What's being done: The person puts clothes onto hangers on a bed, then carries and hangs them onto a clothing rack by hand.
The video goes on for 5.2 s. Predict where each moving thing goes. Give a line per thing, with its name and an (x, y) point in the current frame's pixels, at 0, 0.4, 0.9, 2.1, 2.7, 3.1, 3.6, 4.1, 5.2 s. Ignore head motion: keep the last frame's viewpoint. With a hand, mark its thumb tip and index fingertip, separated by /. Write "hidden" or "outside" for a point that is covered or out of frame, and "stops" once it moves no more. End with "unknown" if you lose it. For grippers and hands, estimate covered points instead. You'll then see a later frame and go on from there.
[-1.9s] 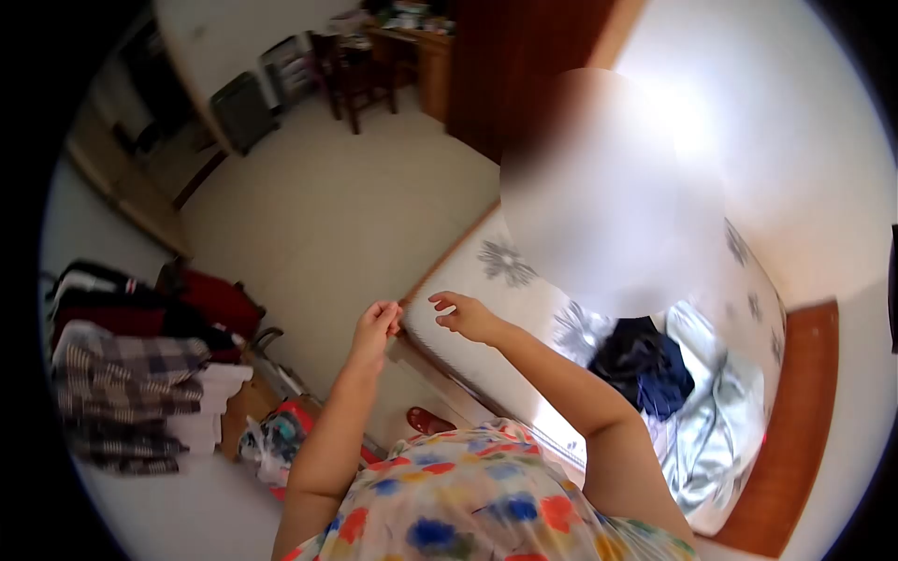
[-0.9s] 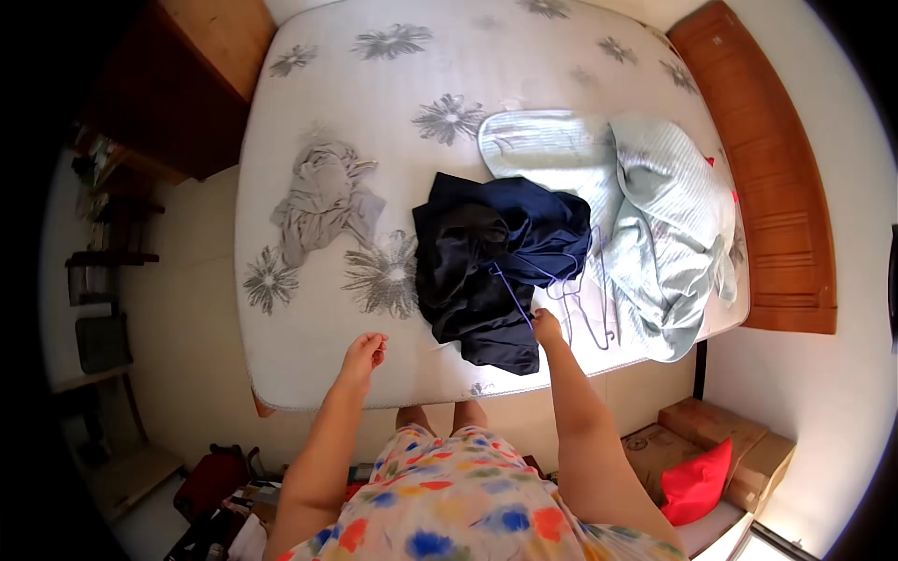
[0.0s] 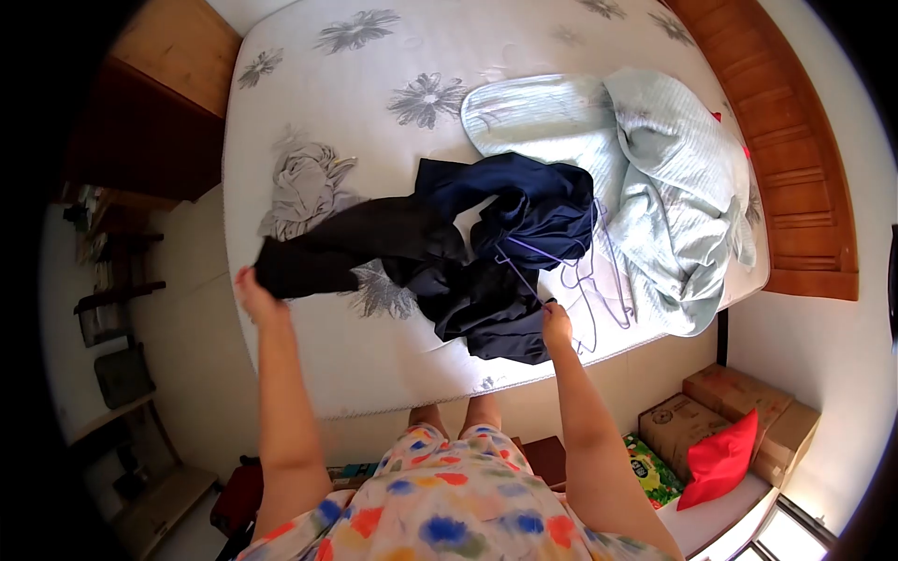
black skirt: (498, 320) (498, 320) (484, 308) (315, 374) (384, 344) (400, 363) (394, 368) (352, 364) (319, 413)
black satin shorts: (372, 241) (353, 271) (316, 291) stops
left hand: (249, 267)/(248, 263) (316, 315)/(317, 308) (297, 332)/(299, 327) (289, 387)/(283, 398) (332, 406)/(342, 401) (387, 389)/(377, 340) (337, 348)/(349, 341) (290, 348)/(315, 335) (243, 404)/(275, 380)
right hand: (546, 309)/(546, 307) (537, 298)/(537, 295) (486, 328)/(485, 313) (390, 378)/(390, 376) (428, 323)/(424, 303) (406, 372)/(390, 350) (501, 340)/(494, 313) (414, 388)/(429, 343) (375, 402)/(366, 387)

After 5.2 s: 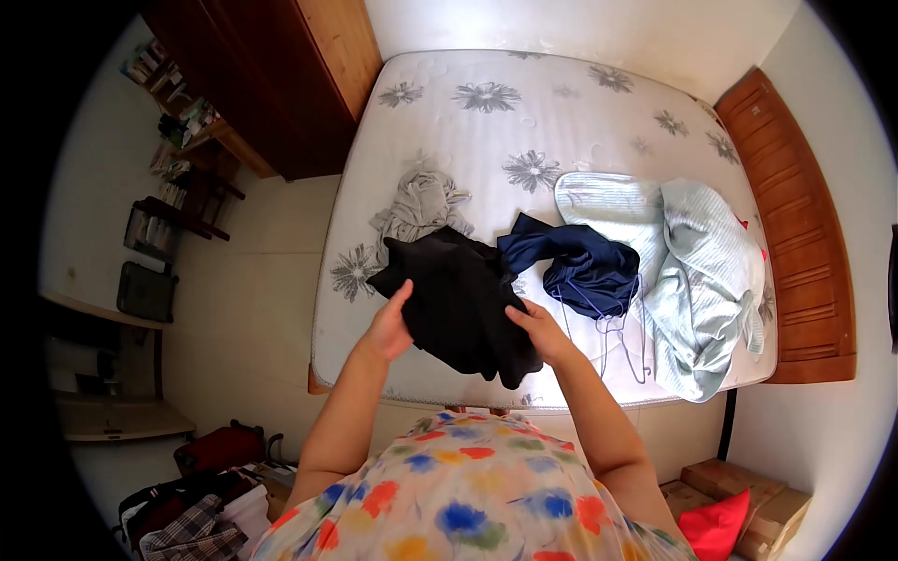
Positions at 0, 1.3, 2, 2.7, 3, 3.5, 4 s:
black skirt: (460, 309) (491, 323) (465, 292) (459, 264) (469, 295) (515, 303) (512, 283)
left hand: (408, 280)/(436, 278) (447, 287)/(448, 279) (385, 262)/(404, 236) (358, 238)/(362, 220) (387, 289)/(390, 275) (415, 238)/(422, 237) (415, 245)/(406, 232)
right hand: (506, 310)/(495, 306) (538, 289)/(535, 284) (548, 281)/(540, 266) (593, 277)/(580, 256) (578, 318)/(574, 302) (594, 328)/(594, 296) (584, 332)/(578, 320)

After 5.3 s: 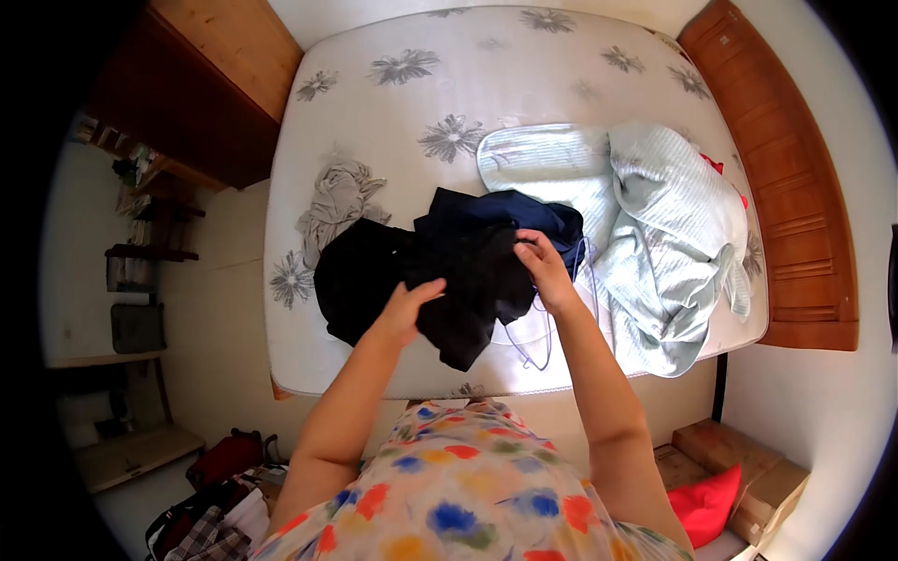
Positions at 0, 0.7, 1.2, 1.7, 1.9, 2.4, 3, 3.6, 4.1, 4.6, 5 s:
black skirt: (474, 288) (394, 301) (382, 312) (372, 316) (355, 323) (290, 347) (243, 361) (270, 338) (284, 399) (286, 406) (307, 437)
purple wire hanger: (530, 330) (530, 330) (520, 299) (532, 313) (532, 326) (431, 353) (253, 377) (193, 413) (213, 416) (250, 409) (280, 398)
purple wire hanger: (586, 288) (586, 288) (586, 288) (553, 288) (560, 302) (473, 371) (300, 512) stops
left hand: (440, 282)/(448, 273) (325, 295)/(343, 289) (312, 314)/(330, 307) (297, 317)/(317, 305) (280, 322)/(305, 306) (230, 335)/(255, 318) (190, 345)/(210, 328) (325, 399)/(331, 375) (265, 363)/(231, 306) (252, 354)/(250, 336) (238, 355)/(229, 328)
right hand: (520, 247)/(515, 240) (524, 316)/(529, 314) (533, 325)/(542, 325) (529, 312)/(523, 313) (545, 318)/(536, 316) (486, 329)/(492, 325) (354, 298)/(343, 318) (258, 340)/(261, 368) (271, 348)/(282, 380) (297, 360)/(312, 391) (269, 404)/(306, 426)

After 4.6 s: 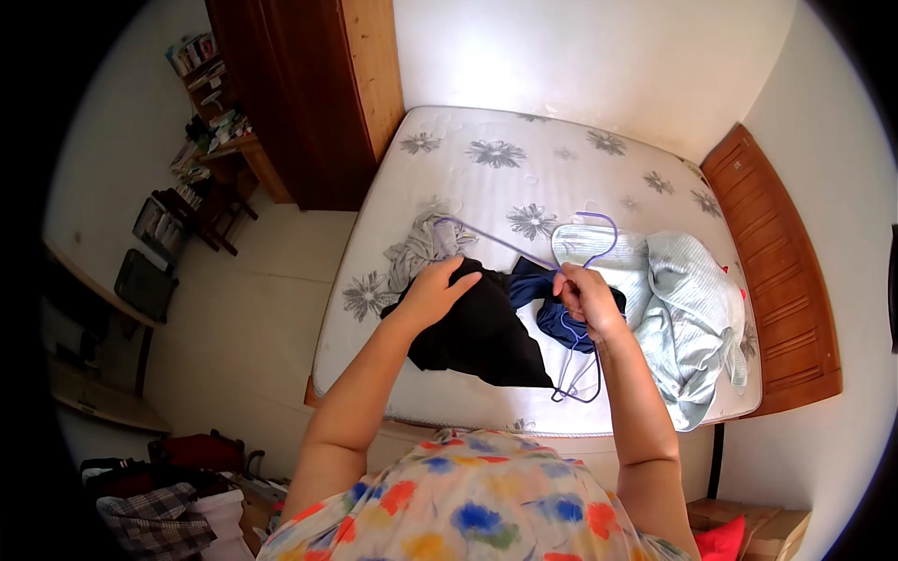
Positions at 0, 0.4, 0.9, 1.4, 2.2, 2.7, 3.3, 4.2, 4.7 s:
black skirt: (477, 334) (499, 357) (499, 332) (493, 332) (400, 355) (364, 388) (373, 369) stops
black satin shorts: (445, 296) (445, 296) (445, 296) (445, 296) (445, 296) (445, 296) (442, 295) (497, 245) (451, 371)
purple wire hanger: (557, 269) (550, 282) (502, 201) (496, 219) (423, 272) (382, 303) (394, 308) stops
left hand: (473, 278)/(463, 269) (451, 277)/(449, 255) (413, 273)/(423, 287) (402, 281)/(409, 295) (341, 352)/(359, 339) (327, 376)/(316, 372) (386, 365)/(386, 363) (421, 303)/(425, 294) (453, 347)/(474, 331)
right hand: (570, 263)/(562, 292) (562, 275)/(566, 305) (616, 290)/(608, 294) (574, 289)/(585, 292) (474, 301)/(479, 311) (412, 323)/(415, 334) (476, 310)/(484, 287) (539, 255)/(539, 241) (542, 347)/(531, 343)

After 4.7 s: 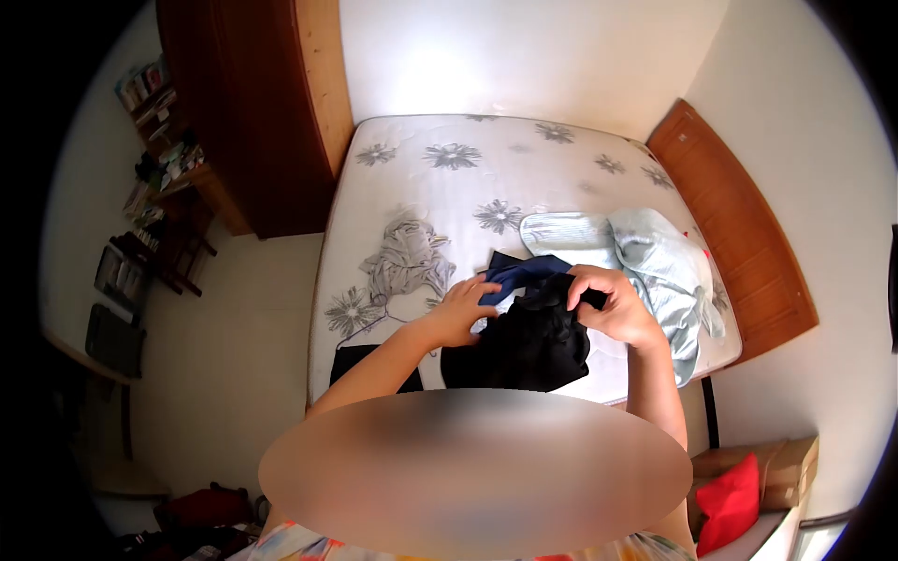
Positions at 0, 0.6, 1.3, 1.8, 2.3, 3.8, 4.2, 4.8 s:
black skirt: (362, 365) (362, 365) (362, 365) (362, 365) (362, 365) (343, 316) (403, 247) (386, 373)
black satin shorts: (526, 339) (515, 337) (481, 305) (467, 317) (408, 309) (321, 345) (266, 360) (296, 338)
purple wire hanger: (384, 314) (384, 314) (384, 314) (384, 314) (384, 314) (368, 289) (400, 226) (393, 247)
left hand: (476, 337)/(494, 317) (420, 232)/(408, 216) (364, 236)/(345, 219) (416, 278)/(414, 274) (390, 300)/(411, 304) (302, 401)/(303, 373) (268, 379)/(279, 352) (306, 340)/(319, 308)
right hand: (583, 309)/(576, 306) (635, 321)/(632, 301) (628, 256)/(624, 247) (507, 267)/(515, 266) (412, 327)/(408, 316) (382, 292)/(392, 299) (410, 244)/(403, 242) (402, 265)/(388, 265)

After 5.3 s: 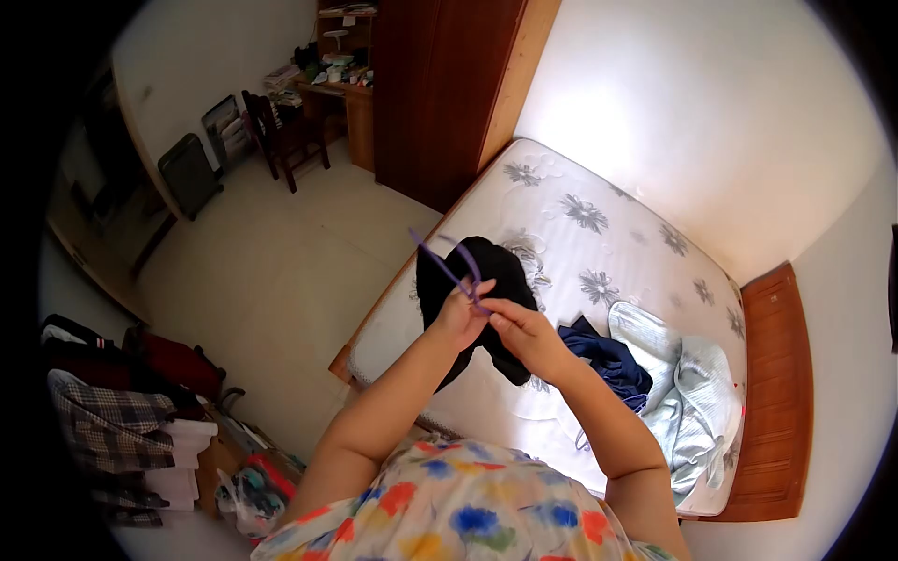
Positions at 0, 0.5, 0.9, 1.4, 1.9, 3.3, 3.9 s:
black skirt: (498, 288) (467, 384) (491, 341) (541, 358) (571, 361) (531, 337) (523, 358)
black satin shorts: (456, 295) (450, 340) (462, 315) (495, 329) (536, 333) (534, 334) (524, 353)
purple wire hanger: (473, 295) (498, 285) (525, 281) (587, 286) (580, 301) (554, 250) (544, 262)
left hand: (483, 283)/(485, 286) (427, 298)/(430, 290) (440, 339)/(419, 305) (478, 324)/(483, 318) (521, 287)/(525, 285) (487, 282)/(473, 293) (472, 284)/(457, 294)
right hand: (494, 319)/(480, 308) (520, 302)/(502, 297) (546, 298)/(526, 290) (602, 304)/(588, 294) (604, 317)/(588, 309) (559, 352)/(555, 344) (604, 340)/(619, 331)

